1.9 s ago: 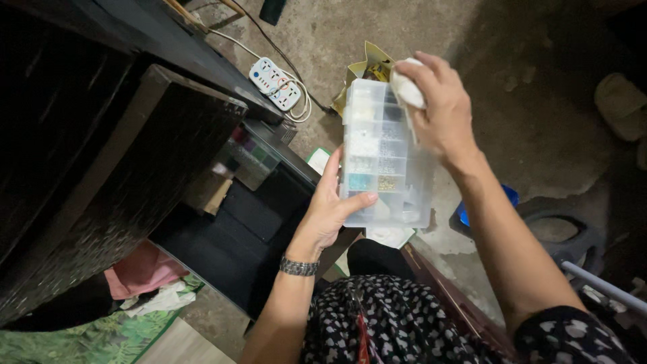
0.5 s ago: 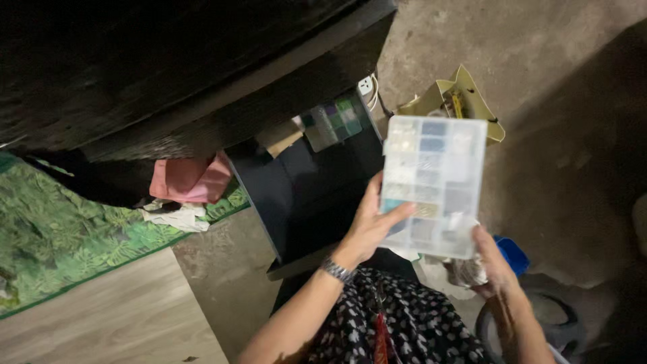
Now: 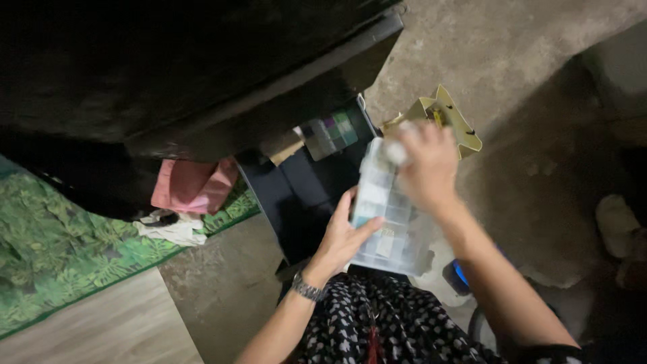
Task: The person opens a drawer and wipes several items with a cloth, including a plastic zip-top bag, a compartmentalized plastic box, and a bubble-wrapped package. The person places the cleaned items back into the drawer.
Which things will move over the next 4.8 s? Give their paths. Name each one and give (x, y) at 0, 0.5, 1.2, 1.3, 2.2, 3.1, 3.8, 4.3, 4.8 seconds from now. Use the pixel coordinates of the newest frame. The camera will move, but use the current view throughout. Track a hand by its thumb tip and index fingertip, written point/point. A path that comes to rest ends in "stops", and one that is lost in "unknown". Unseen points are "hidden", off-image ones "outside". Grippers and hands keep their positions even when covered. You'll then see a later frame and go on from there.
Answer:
clear plastic compartment box: (392, 210) (334, 225) (223, 241) (207, 244) (284, 131) (235, 81) stops
white cloth: (396, 150) (354, 138) (321, 143) (325, 157) (351, 232) (365, 199) (331, 119) (340, 137) (345, 149)
black woven-front drawer with toiletries: (288, 101) (288, 101) (306, 91) (311, 100) (315, 147) (318, 152) (304, 85) (299, 84) (306, 92)
left hand: (380, 220)/(369, 189) (296, 230)/(298, 211) (181, 265)/(182, 246) (159, 257)/(170, 240) (255, 131)/(273, 129) (314, 210)/(252, 169) (274, 122)/(152, 97) (268, 125)/(253, 100) (277, 133)/(259, 95)
right hand: (406, 157)/(396, 137) (358, 143)/(347, 129) (324, 119)/(314, 122) (330, 134)/(320, 136) (347, 218)/(341, 212) (356, 190)/(363, 181) (314, 107)/(332, 99) (333, 116)/(340, 114) (345, 125)/(338, 130)

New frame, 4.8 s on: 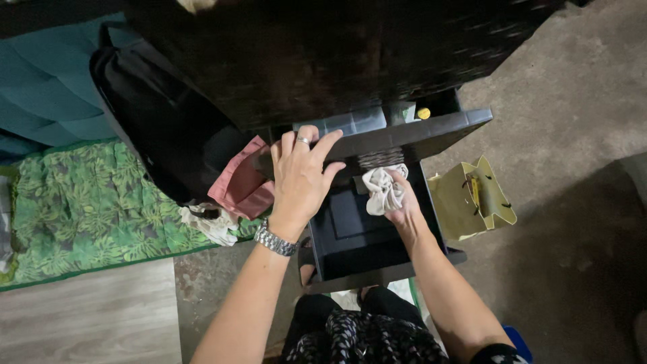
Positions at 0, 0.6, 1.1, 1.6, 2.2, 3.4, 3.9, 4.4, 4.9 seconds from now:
clear plastic compartment box: (342, 123) (342, 123) (342, 123) (310, 130) (324, 118) hidden hidden hidden hidden
white cloth: (383, 189) (376, 192) (380, 237) (394, 258) (401, 247) (385, 180) (384, 195) (383, 194) (396, 240)
compartment box of colorful beads: hidden hidden hidden hidden hidden (379, 156) (379, 156) (375, 160) (382, 185)
black woven-front drawer with toiletries: (374, 136) (371, 139) (369, 170) (364, 118) stops
left hand: (342, 166)/(339, 131) (336, 177)/(327, 135) (361, 221)/(337, 187) (317, 166)/(317, 132) (309, 149)/(312, 114) (300, 156)/(237, 144) (330, 238)/(312, 220) (328, 232)/(318, 217) (335, 226)/(330, 215)
right hand: (389, 167)/(381, 170) (378, 173)/(371, 173) (384, 214)/(376, 213) (374, 244)/(372, 243) (387, 249)/(386, 232) (383, 169)/(381, 166) (393, 172)/(386, 172) (390, 170)/(386, 171) (402, 221)/(399, 220)

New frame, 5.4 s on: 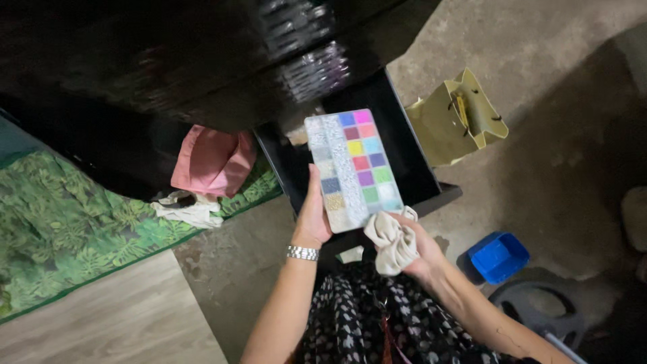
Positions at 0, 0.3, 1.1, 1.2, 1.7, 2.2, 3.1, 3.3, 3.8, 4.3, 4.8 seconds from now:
white cloth: (391, 242) (422, 269) (476, 208) (477, 204) (507, 129) (491, 197) (518, 113) (562, 130) (592, 146) (523, 220) (604, 209)
compartment box of colorful beads: (354, 169) (402, 178) (582, 171) (580, 168) (574, 182) (568, 149) (583, 187) (597, 191) (592, 166) (599, 128) (584, 160)
left hand: (312, 166)/(348, 162) (355, 170)/(392, 172) (448, 134)/(495, 169) (446, 133)/(488, 162) (493, 201)/(497, 170) (485, 148)/(492, 148) (501, 196)/(497, 178) (503, 196)/(503, 175) (496, 175)/(497, 158) (504, 144)/(503, 123) (469, 120)/(480, 105)
right hand: (390, 214)/(380, 216) (421, 243)/(408, 252) (463, 228)/(473, 190) (473, 212)/(484, 178) (517, 118)/(526, 91) (492, 202)/(501, 172) (523, 87)/(521, 85) (542, 104)/(534, 119) (602, 120)/(590, 114) (541, 205)/(524, 193) (605, 206)/(588, 183)

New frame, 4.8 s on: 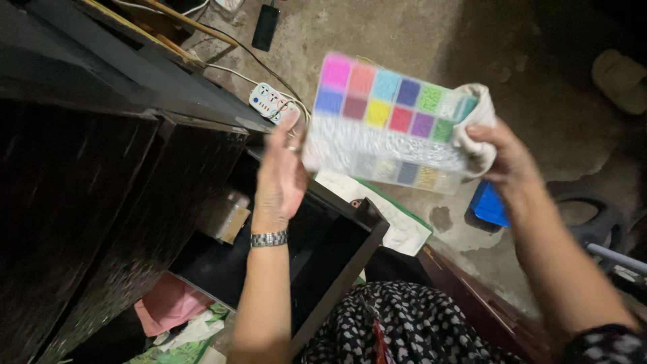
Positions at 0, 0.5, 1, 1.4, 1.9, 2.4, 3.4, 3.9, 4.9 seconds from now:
white cloth: (475, 129) (477, 89) (401, 148) (436, 129) (434, 156) (444, 158) (466, 163) (364, 183) (321, 150)
compartment box of colorful beads: (389, 123) (375, 128) (379, 100) (399, 96) (381, 158) (402, 162) (395, 163) (382, 173) (331, 172)
left hand: (278, 143)/(298, 112) (320, 153)/(330, 140) (337, 148)/(337, 129) (369, 161)/(359, 135) (363, 148)/(347, 134) (382, 148)/(328, 114) (374, 154)/(364, 147) (330, 159)/(344, 151) (288, 163)/(305, 165)
right hand: (470, 130)/(453, 111) (487, 81)/(469, 77) (404, 140)/(395, 130) (454, 92)/(439, 92) (438, 116)/(417, 108) (385, 174)/(357, 163) (439, 151)/(437, 134) (341, 168)/(333, 141) (329, 163)/(320, 156)

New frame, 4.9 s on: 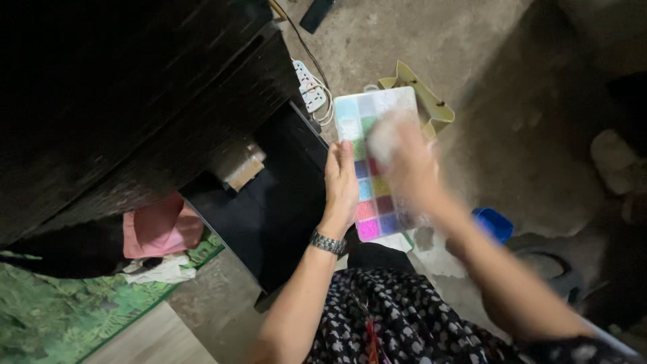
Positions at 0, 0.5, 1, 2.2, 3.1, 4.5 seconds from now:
white cloth: (384, 140) (422, 200) (406, 206) (344, 160) (267, 133) (321, 235)
compartment box of colorful beads: (382, 164) (339, 172) (326, 249) (265, 253) (227, 255) (173, 305)
black woven-front drawer with toiletries: (197, 136) (197, 136) (197, 136) (197, 136) (232, 94) (267, 135)
left hand: (345, 142)/(356, 149) (296, 161)/(315, 155) (237, 214)/(276, 206) (261, 241)/(269, 221) (226, 252)/(234, 234) (140, 304)/(170, 277)
right hand: (386, 154)/(383, 145) (409, 178)/(406, 156) (394, 223)/(372, 196) (330, 172)/(320, 151) (262, 110)/(252, 116) (310, 207)/(302, 211)

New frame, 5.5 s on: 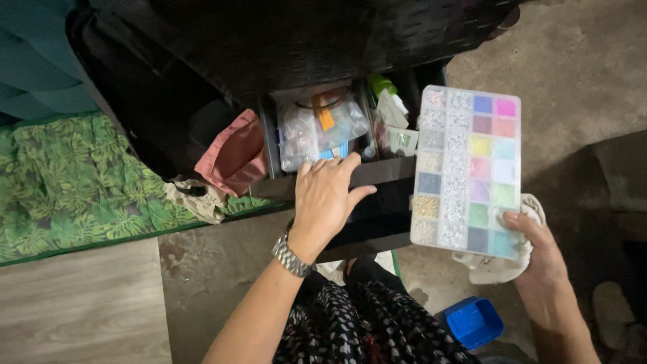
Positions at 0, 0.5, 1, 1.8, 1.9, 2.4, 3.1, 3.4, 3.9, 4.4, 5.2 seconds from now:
white cloth: (505, 253) (527, 232) (474, 155) (435, 152) (436, 137) (452, 183) (407, 140) (347, 190) (331, 186) (361, 206) (424, 275)
compartment box of colorful beads: (467, 172) (459, 171) (411, 119) (392, 123) (392, 123) (392, 123) hidden hidden hidden hidden hidden
black woven-front drawer with toiletries: (364, 147) (372, 157) (366, 150) (355, 151) (355, 151) (367, 147) (359, 113) stops
bubble-wrapped package: (320, 146) (320, 146) (320, 146) (320, 146) (320, 146) (320, 146) (320, 146) (320, 146) (303, 160) (327, 157) (418, 214)
left hand: (375, 188)/(357, 160) (378, 203)/(365, 175) (384, 199)/(364, 172) (322, 207)/(255, 165) (322, 209)/(251, 168) (326, 192)/(240, 150) (290, 124)/(185, 108) (312, 211)/(281, 190) (304, 235)/(301, 221) (313, 228)/(309, 216) (360, 224)/(358, 216)
right hand: (511, 219)/(499, 202) (512, 198)/(497, 184) (453, 110)/(446, 110) (435, 157)/(432, 136) (430, 145)/(438, 129) (438, 175)/(458, 162) (396, 130)/(414, 122) (342, 168)/(346, 162) (332, 165)/(331, 166) (355, 188)/(354, 182) (411, 254)/(410, 241)

